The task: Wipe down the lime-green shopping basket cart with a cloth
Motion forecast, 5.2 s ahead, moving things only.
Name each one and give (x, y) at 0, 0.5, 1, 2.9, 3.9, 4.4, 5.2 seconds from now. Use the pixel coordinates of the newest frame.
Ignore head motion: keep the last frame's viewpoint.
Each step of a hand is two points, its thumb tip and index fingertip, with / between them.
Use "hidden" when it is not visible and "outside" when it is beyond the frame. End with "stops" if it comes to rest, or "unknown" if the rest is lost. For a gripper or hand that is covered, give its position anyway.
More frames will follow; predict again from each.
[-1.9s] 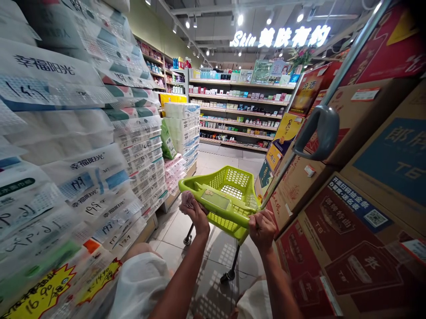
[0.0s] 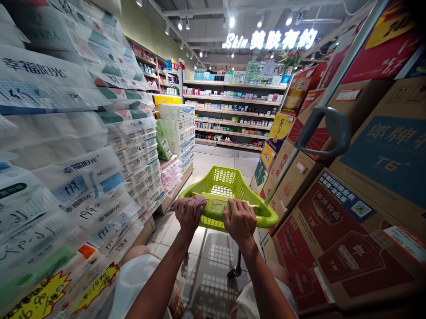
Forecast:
pinkish-purple cloth: (186, 204) (189, 198) (174, 211) (196, 200) (199, 231) (199, 229) (202, 209)
left hand: (202, 207)/(197, 203) (207, 197)/(201, 202) (175, 212)/(173, 205) (192, 202)/(199, 205) (204, 233)/(201, 222) (197, 223)/(199, 220) (208, 214)/(207, 207)
right hand: (226, 206)/(227, 201) (228, 207)/(227, 201) (234, 209)/(231, 201) (259, 211)/(249, 204) (237, 228)/(230, 229) (240, 227)/(237, 235) (256, 227)/(252, 236)

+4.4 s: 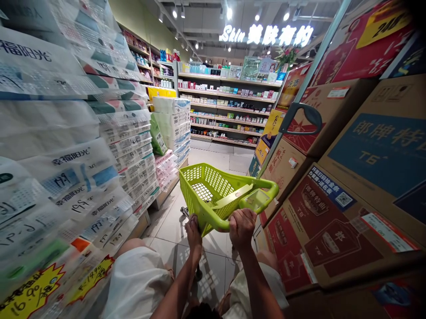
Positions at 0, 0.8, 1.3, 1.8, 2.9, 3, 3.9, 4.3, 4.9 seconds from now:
lime-green shopping cart: (214, 195) (215, 196) (211, 198) (211, 200) (211, 203) stops
pinkish-purple cloth: (193, 222) (196, 202) (212, 208) (202, 206) (184, 202) (176, 196) (167, 207) (177, 210) (196, 214)
left hand: (191, 217)/(193, 214) (202, 207)/(202, 201) (217, 212)/(223, 204) (204, 211)/(210, 201) (187, 208)/(193, 200) (177, 203)/(181, 194) (168, 208)/(169, 203) (175, 209)/(177, 205) (195, 215)/(196, 210)
right hand: (233, 218)/(230, 225) (249, 218)/(244, 226) (244, 215)/(239, 211) (239, 211)/(240, 215) (242, 212)/(241, 214) (242, 213)/(242, 215) (245, 217)/(245, 217) (243, 219)/(243, 215) (244, 220)/(243, 212)

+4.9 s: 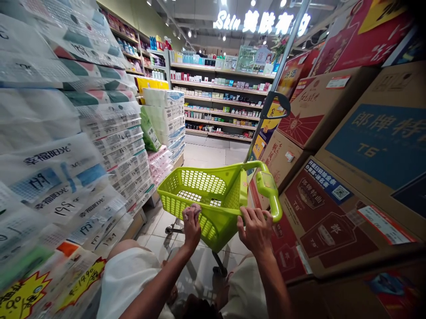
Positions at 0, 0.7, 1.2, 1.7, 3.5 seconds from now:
pinkish-purple cloth: (192, 211) (205, 209) (194, 207) hidden hidden
left hand: (190, 212)/(192, 206) (208, 213)/(211, 206) (194, 210)/(192, 205) unknown
right hand: (241, 215)/(239, 208) (251, 212)/(247, 209) (248, 212)/(244, 209) (244, 219)/(241, 213) (250, 221)/(245, 214)

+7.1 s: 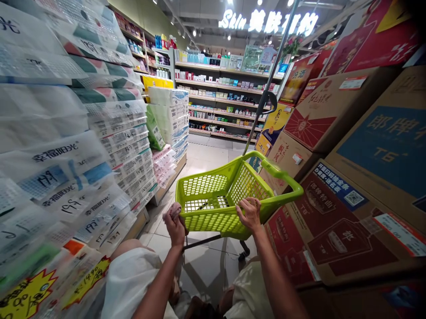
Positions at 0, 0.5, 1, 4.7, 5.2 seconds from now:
pinkish-purple cloth: (174, 212) (181, 207) (185, 210) (179, 214) (186, 215)
left hand: (177, 215)/(172, 210) (183, 215)/(187, 208) (185, 217)/(190, 211) (179, 216)/(181, 218) unknown
right hand: (238, 206)/(238, 209) (220, 218)/(214, 215) (229, 218)/(222, 221) (232, 227)/(228, 234) (239, 225)/(241, 236)

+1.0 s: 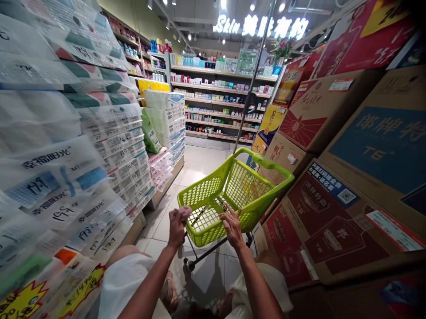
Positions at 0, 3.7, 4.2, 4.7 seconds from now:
pinkish-purple cloth: (182, 213) (176, 217) (183, 218) (190, 218)
left hand: (183, 220)/(187, 213) (176, 219)/(178, 221) unknown
right hand: (226, 220)/(219, 223) (230, 229)/(226, 236) (237, 227)/(239, 237) (211, 238)/(214, 246)

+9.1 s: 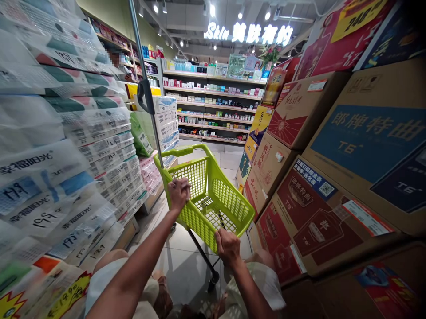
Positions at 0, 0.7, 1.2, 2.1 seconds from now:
lime-green shopping cart: (205, 197) (195, 196) stops
pinkish-purple cloth: (179, 185) (149, 183) (162, 193) (171, 204)
left hand: (183, 185)/(184, 181) (155, 184)/(150, 181) (165, 198)/(162, 190) (174, 210)/(174, 201)

